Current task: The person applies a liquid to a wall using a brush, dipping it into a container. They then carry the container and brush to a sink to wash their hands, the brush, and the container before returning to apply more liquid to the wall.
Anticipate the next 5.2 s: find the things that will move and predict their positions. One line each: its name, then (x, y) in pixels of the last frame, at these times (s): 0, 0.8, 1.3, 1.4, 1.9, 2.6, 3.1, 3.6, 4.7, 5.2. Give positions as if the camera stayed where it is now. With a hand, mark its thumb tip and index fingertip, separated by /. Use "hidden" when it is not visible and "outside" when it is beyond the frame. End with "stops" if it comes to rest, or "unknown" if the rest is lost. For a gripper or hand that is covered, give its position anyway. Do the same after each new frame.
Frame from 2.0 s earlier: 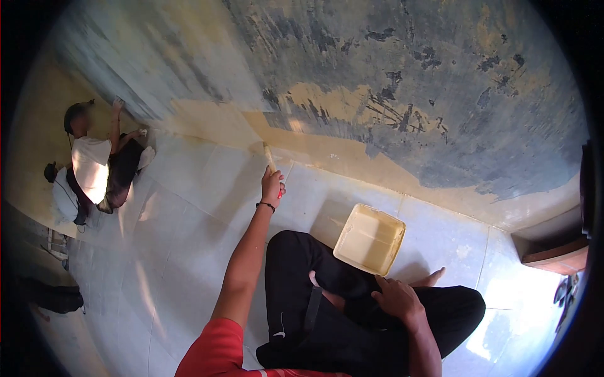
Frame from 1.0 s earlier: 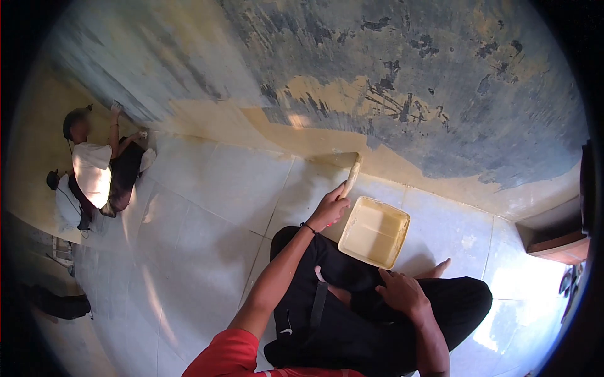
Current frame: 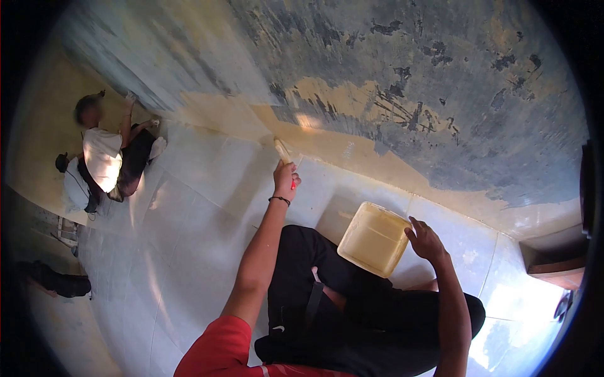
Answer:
wide wooden paintbrush: (284, 155) (260, 110) (326, 113) (345, 122) (264, 128) (344, 141) (390, 188) (406, 211) (395, 247) (379, 241)
left hand: (293, 164)/(290, 162) (272, 128)/(269, 119) (343, 153)/(332, 125) (354, 161)/(343, 131) (278, 145)/(271, 129) (349, 178)/(336, 151) (385, 221)/(379, 201) (390, 243)/(394, 225) (346, 214)/(345, 208) (345, 215)/(349, 207)
right hand: (408, 230)/(412, 218) (408, 232)/(415, 225) (409, 233)/(415, 224) (410, 233)/(416, 226) (411, 234)/(416, 226) (410, 235)/(415, 229) (398, 235)/(398, 228) (402, 223)/(389, 231) (408, 256)/(415, 250) (388, 252)/(395, 248)

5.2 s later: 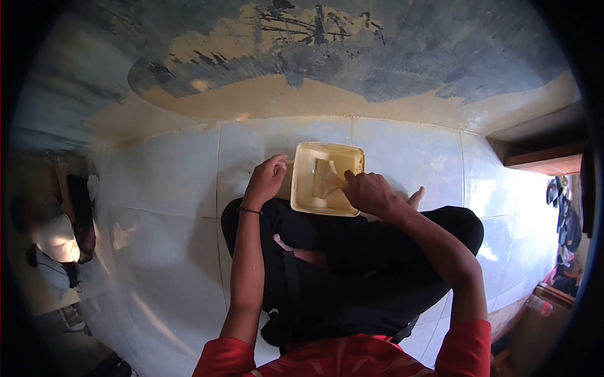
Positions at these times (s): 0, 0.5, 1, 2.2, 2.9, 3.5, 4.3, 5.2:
wide wooden paintbrush: (332, 180) (327, 179) (336, 175) (338, 181) (338, 172) (355, 151) (353, 155) (359, 158)
right hand: (347, 189)/(353, 181) (351, 184)/(357, 174) (357, 186)/(367, 178) (354, 190)/(354, 179) (367, 187)/(366, 170) (391, 168)/(396, 163) (382, 168)/(394, 171) (387, 167)/(394, 166)

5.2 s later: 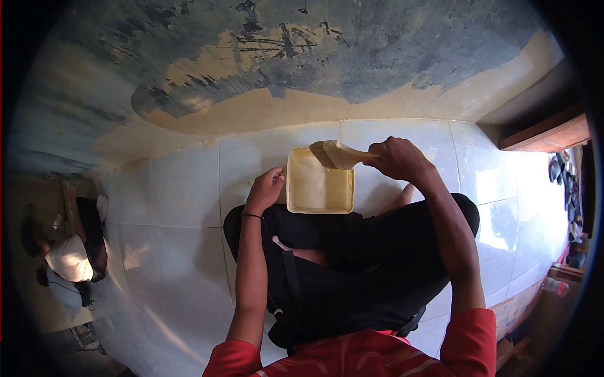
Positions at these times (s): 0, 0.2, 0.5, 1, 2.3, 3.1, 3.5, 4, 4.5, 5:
wide wooden paintbrush: (342, 156) (338, 150) (347, 149) (356, 153) (334, 170) (311, 179) (310, 179) (317, 177) (319, 176) (312, 181)
right hand: (369, 160)/(377, 159) (368, 158)/(376, 157) (374, 156)/(382, 156) (382, 160)/(389, 159) (355, 174)/(365, 175) (327, 181)/(341, 195) (326, 182)/(338, 196) (331, 182)/(342, 181) (341, 182)/(354, 174) (335, 186)/(342, 178)

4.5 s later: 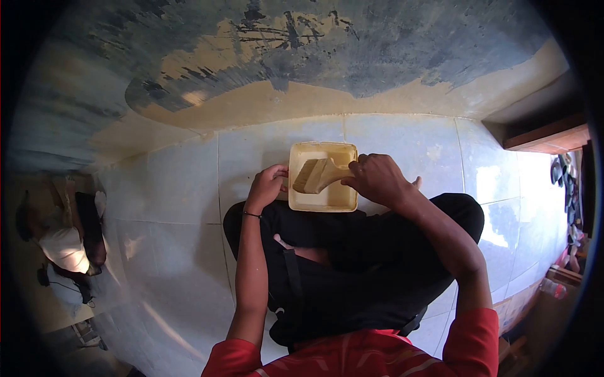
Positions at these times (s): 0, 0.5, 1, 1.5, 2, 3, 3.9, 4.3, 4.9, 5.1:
wide wooden paintbrush: (324, 174) (316, 178) (311, 176) (310, 176) (309, 176) (334, 153) (384, 106) (409, 52) hidden hidden
left hand: (278, 178)/(287, 169) (281, 178)/(288, 169) (281, 180)/(287, 170) (280, 181)/(288, 170) (279, 181)/(287, 171) (277, 171)/(283, 167) (283, 179)/(286, 175) (286, 178)/(289, 176) (283, 185)/(287, 183) (282, 184)/(285, 182)
right hand: (346, 180)/(360, 172) (340, 185)/(347, 176) (334, 183)/(342, 175) (333, 183)/(339, 173) (333, 185)/(338, 174) (363, 169)/(368, 167) (394, 122)/(384, 131) (431, 88)/(411, 97) unknown

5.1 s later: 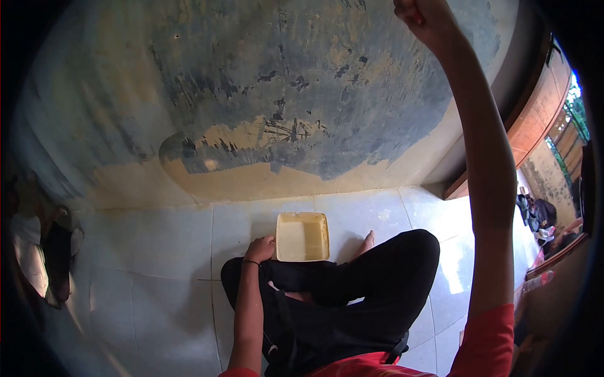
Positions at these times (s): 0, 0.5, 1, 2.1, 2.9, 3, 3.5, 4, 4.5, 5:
wide wooden paintbrush: (389, 14) (380, 27) (343, 154) (351, 175) outside outside (421, 22) (417, 44) (416, 28) (393, 95)
right hand: outside (384, 54)/(369, 56) (344, 175)/(336, 178) (356, 186)/(352, 192) outside/(420, 1) outside (423, 37)/(409, 43) (420, 41)/(411, 44) (417, 41)/(402, 45) (400, 118)/(388, 123)

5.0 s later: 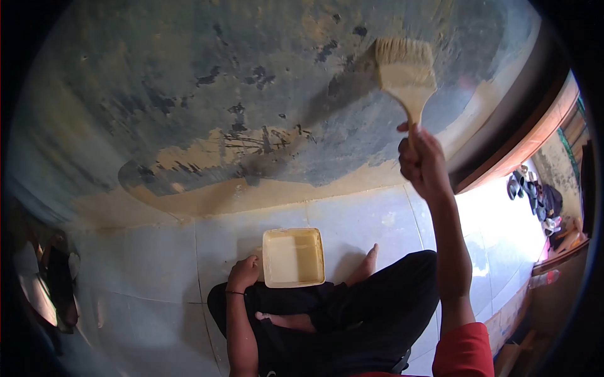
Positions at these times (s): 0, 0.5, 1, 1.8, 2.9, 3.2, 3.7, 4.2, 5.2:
wide wooden paintbrush: (409, 87) (348, 210) (369, 189) hidden (383, 194) (379, 193) (455, 123) (522, 24) (445, 165)
right hand: (419, 124)/(400, 130) (359, 220)/(358, 225) (381, 203)/(381, 210) (507, 71)/(497, 81) (391, 204)/(391, 211) (388, 202)/(387, 210) (477, 149)/(468, 151) (536, 53)/(524, 45) (455, 187)/(452, 191)

